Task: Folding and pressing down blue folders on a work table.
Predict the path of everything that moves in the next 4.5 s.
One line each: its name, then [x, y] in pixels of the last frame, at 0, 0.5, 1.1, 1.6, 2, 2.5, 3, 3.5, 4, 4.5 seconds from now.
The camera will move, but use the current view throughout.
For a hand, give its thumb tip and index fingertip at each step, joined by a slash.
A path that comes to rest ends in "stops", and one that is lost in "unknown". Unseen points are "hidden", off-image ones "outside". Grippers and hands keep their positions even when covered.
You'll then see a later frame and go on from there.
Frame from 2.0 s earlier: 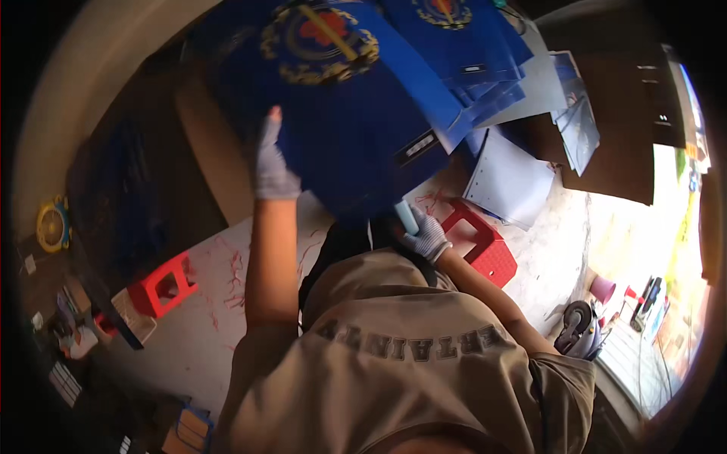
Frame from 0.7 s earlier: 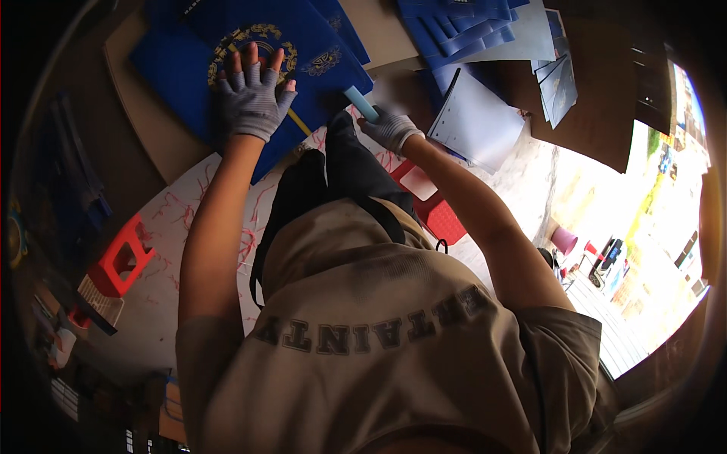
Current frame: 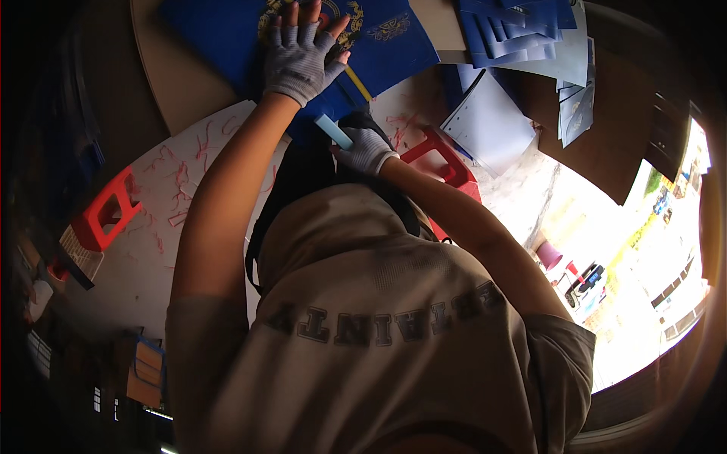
light blue stapler: [334, 132] [403, 123] outside [390, 93] [376, 87] [424, 71] [332, 132] [339, 151] [337, 160] [418, 117]
blue folder with gold emblem: [298, 28] [300, 18] [287, 8] [259, 28] [261, 26] [295, 25] [290, 33] [294, 24] outside hidden
blue folder with gold emblem: hidden hidden hidden [389, 12] [389, 12] [389, 12] [389, 12] [389, 12] [389, 12] [306, 4]
left hand: [346, 55]/[344, 14] [344, 52]/[349, 18] [335, 32]/outside [321, 21]/outside [322, 21]/outside [342, 41]/[337, 7] [356, 40]/outside [178, 57]/[144, 67] outside [336, 52]/[333, 13]
right hand: [331, 152]/[335, 141] [372, 149]/[371, 130] outside [377, 115]/[380, 98] [366, 107]/[370, 108] [407, 92]/[409, 95] [328, 158]/[327, 143] [348, 167]/[347, 131] [344, 188]/[346, 153] [397, 136]/[403, 123]

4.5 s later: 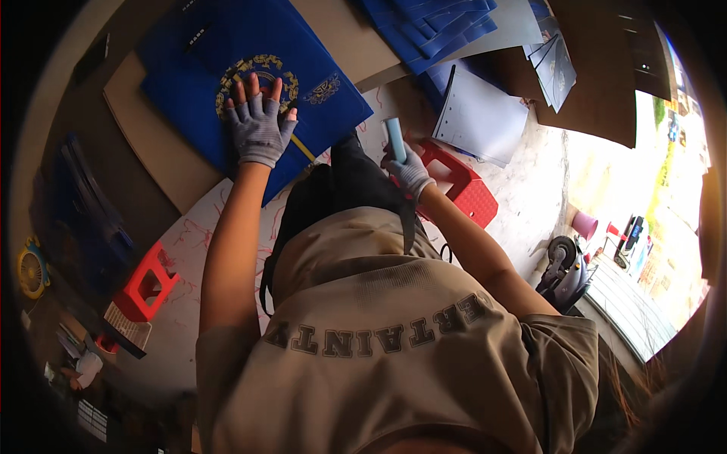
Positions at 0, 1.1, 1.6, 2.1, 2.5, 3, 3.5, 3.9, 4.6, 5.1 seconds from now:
light blue stapler: [395, 140] [342, 169] [355, 173] outside [388, 88] [370, 127] [374, 132] [320, 180] [340, 175] [372, 155]
blue folder with gold emblem: [250, 79] [261, 90] [263, 83] [297, 91] [259, 91] [259, 92] [264, 95] [267, 97] [262, 52] outside
left hand: [295, 109]/[279, 76] [306, 108]/[294, 74] [307, 106]/[296, 73] [309, 147]/[322, 117] [308, 115]/[300, 79] [304, 117]/[301, 79] unknown
right hand: [380, 164]/[383, 150] [338, 193]/[340, 170] [350, 199]/[346, 177] [370, 14]/outside [378, 113]/[380, 94] [361, 147]/[364, 134] [363, 160]/[366, 144] [317, 202]/[321, 188] [343, 189]/[346, 161] [365, 175]/[375, 158]

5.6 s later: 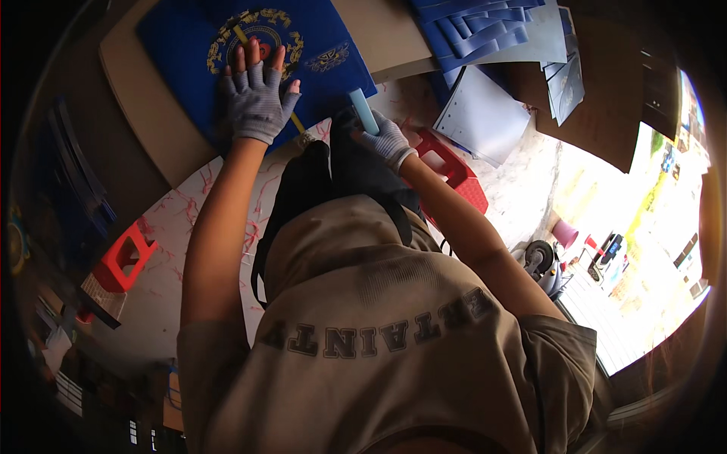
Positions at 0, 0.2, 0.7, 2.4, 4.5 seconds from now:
light blue stapler: [363, 111] [364, 108] [353, 145] [419, 115] [382, 138]
blue folder with gold emblem: [256, 45] [257, 46] [282, 48] [260, 60] [279, 58]
left hand: [299, 80]/[285, 44] [301, 78]/[287, 42] [323, 84]/[324, 49] [313, 87]/[315, 47] [232, 105]/[231, 107]
right hand: [353, 132]/[357, 117] [353, 124]/[360, 122] [347, 169]/[349, 145] [401, 135]/[404, 122] [378, 157]/[379, 136]

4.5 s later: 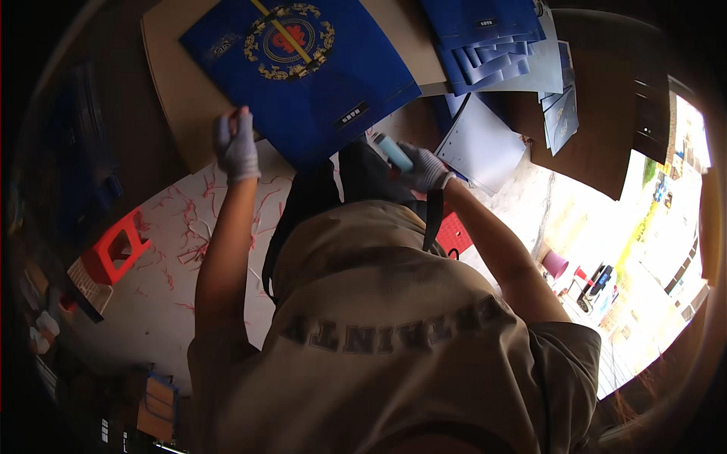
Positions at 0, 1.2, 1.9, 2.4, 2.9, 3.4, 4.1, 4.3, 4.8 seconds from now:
light blue stapler: [393, 152] hidden outside stops
blue folder with gold emblem: [304, 70] [358, 27] [414, 16] [438, 22] hidden hidden hidden hidden hidden
stack of blue folders: [486, 40] [486, 40] [486, 40] outside outside [597, 23] [633, 33] [627, 46] [619, 53]
left hand: [256, 108]/[253, 111] [310, 99]/[300, 81] outside/[310, 9] [391, 3]/[364, 8] [463, 15]/outside [459, 38]/[430, 4] [610, 84]/[609, 17] [624, 76]/[602, 29] [618, 105]/[629, 76]
right hand: [386, 171]/[388, 153] [417, 14]/[435, 3] [460, 10]/[479, 2] [481, 27]/[470, 21] [532, 37]/[526, 24] [566, 35]/[562, 17] outside outside outside

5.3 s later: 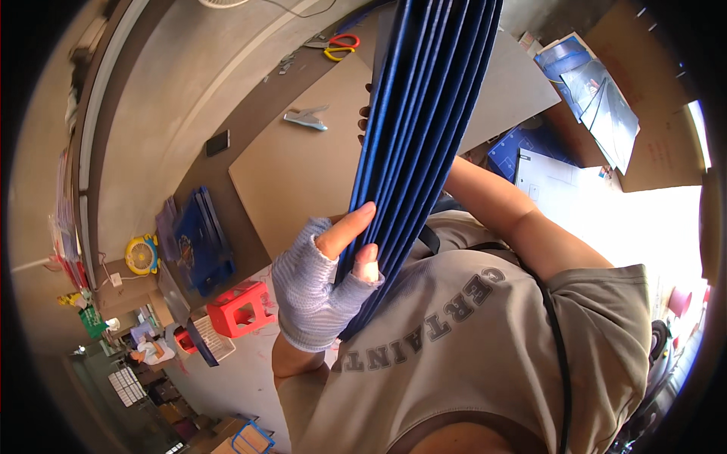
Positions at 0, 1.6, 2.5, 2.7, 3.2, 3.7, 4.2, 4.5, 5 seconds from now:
light blue stapler: [306, 118] [306, 118] [306, 118] [322, 115] [422, 49] stops
stack of blue folders: [415, 148] [197, 251] [191, 240] stops
brown cardboard sheet with blue printed side: [307, 159] [307, 159] [307, 159] [307, 159] [307, 159] [328, 157] [323, 150] [328, 140] [345, 143]
left hand: [372, 249]/[365, 209] [195, 290]/[190, 282] [186, 272]/[176, 274] [228, 249]/[217, 242] [285, 234]/[272, 240] [290, 224]/[272, 228] [271, 218]/[273, 224] [314, 161]/[294, 155] [329, 151]/[315, 142]
right hand: [392, 93]/[368, 99] [220, 205]/[216, 198] [319, 135]/[316, 105] [355, 122]/[355, 101] [431, 71]/[440, 60] [424, 82]/[427, 78] [435, 57]/[433, 53] [387, 76]/[380, 60] [395, 64]/[390, 50]

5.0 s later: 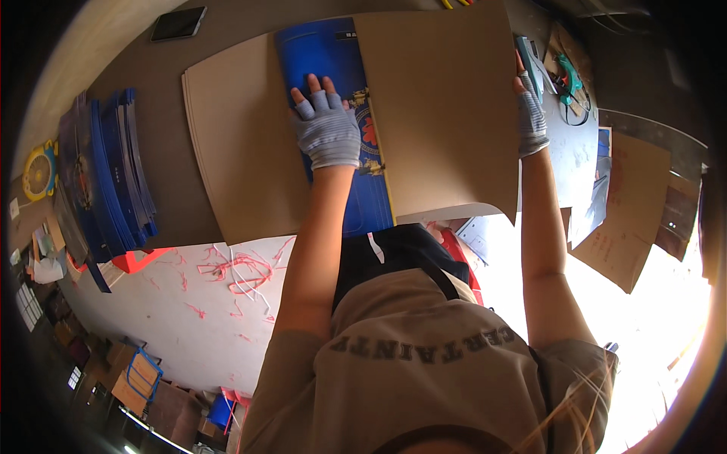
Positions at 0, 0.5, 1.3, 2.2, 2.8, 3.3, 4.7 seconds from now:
brown cardboard sheet with blue printed side: [403, 125] [383, 119] [362, 146] [382, 129] [380, 144] [370, 143] [365, 153]
left hand: [347, 103]/[333, 79] [362, 99]/[336, 77] [414, 187]/[397, 159] [342, 169]/[326, 160] [341, 215]/[343, 202] [377, 167]/[345, 140] [395, 242]/[388, 221]
right hand: [515, 74]/[513, 50] [326, 42]/[331, 12] [259, 111]/[248, 75] [265, 43]/[255, 24] [250, 36]/[240, 21] [250, 43]/[248, 22] [244, 65]/[234, 42]

